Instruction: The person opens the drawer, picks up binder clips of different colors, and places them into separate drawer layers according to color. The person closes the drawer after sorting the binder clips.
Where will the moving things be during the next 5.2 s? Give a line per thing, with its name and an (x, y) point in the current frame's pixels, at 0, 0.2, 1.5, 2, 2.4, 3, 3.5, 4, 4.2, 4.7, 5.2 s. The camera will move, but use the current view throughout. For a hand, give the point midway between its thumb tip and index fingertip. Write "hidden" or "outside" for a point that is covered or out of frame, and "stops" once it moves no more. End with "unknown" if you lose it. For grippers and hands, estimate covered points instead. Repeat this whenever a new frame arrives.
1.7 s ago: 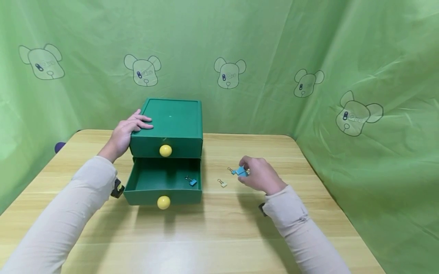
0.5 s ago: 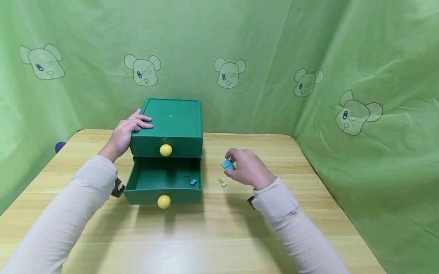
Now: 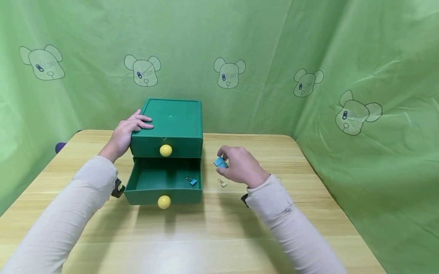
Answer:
medium blue binder clip: (220, 162) (217, 162) (197, 164) (193, 166) (175, 185) stops
right hand: (229, 163) (226, 162) (206, 165) (203, 166) (202, 165) (211, 163) (225, 162) (240, 161) (245, 161) (256, 167) (262, 176)

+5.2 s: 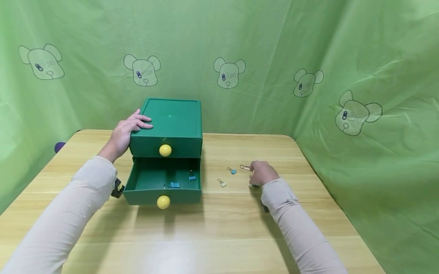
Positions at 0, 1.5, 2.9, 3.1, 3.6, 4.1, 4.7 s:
large blue binder clip: hidden (253, 183) (246, 177) (245, 174) (239, 168) (233, 162) (224, 158)
right hand: (262, 176) (269, 181) (257, 178) (255, 175) (250, 169) (243, 164) (235, 161)

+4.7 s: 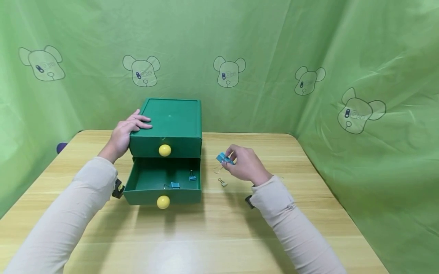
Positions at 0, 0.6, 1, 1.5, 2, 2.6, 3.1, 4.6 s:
large blue binder clip: (224, 159) (213, 159) (205, 160) (198, 161) (193, 162) (178, 179) stops
right hand: (235, 161) (225, 161) (218, 162) (211, 163) (205, 163) (204, 162) (213, 159) (241, 169)

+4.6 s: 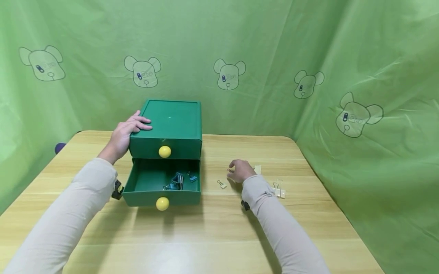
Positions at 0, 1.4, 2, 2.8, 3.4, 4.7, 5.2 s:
small blue binder clip: hidden (233, 168) (221, 163) (206, 165) (197, 167) (194, 188) (194, 188)
right hand: (240, 170) (241, 169) (231, 164) (217, 166) (208, 168) (211, 161) (210, 167)

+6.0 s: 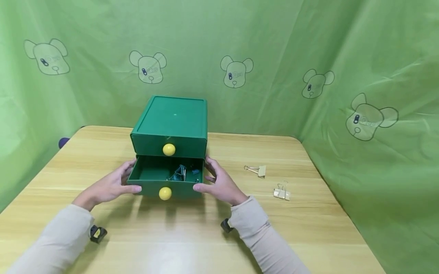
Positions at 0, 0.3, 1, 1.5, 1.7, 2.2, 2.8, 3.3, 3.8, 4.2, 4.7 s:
green drawer with yellow knob: (167, 179) (169, 174) (171, 168) stops
green drawer with yellow knob: hidden hidden (173, 181) (173, 181) (173, 181) (173, 181) (173, 181) (173, 181) (172, 182) (172, 192) (170, 202)
left hand: (150, 172) (150, 168) (151, 166) (153, 165) (153, 165) (152, 163) (152, 157) (167, 136) stops
right hand: (211, 169) (211, 166) (212, 163) (212, 161) (213, 161) (212, 161) (214, 163) (186, 189) (180, 191) (180, 209) (178, 229)

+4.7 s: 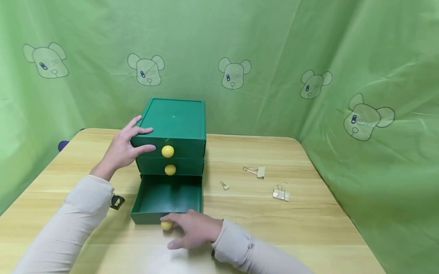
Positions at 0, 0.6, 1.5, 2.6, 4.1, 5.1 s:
large pale yellow binder clip: (281, 194) (281, 194) (281, 194) hidden (277, 172) (263, 170)
right hand: (176, 230) (178, 230) (242, 168) (283, 183) (284, 171) (270, 168)

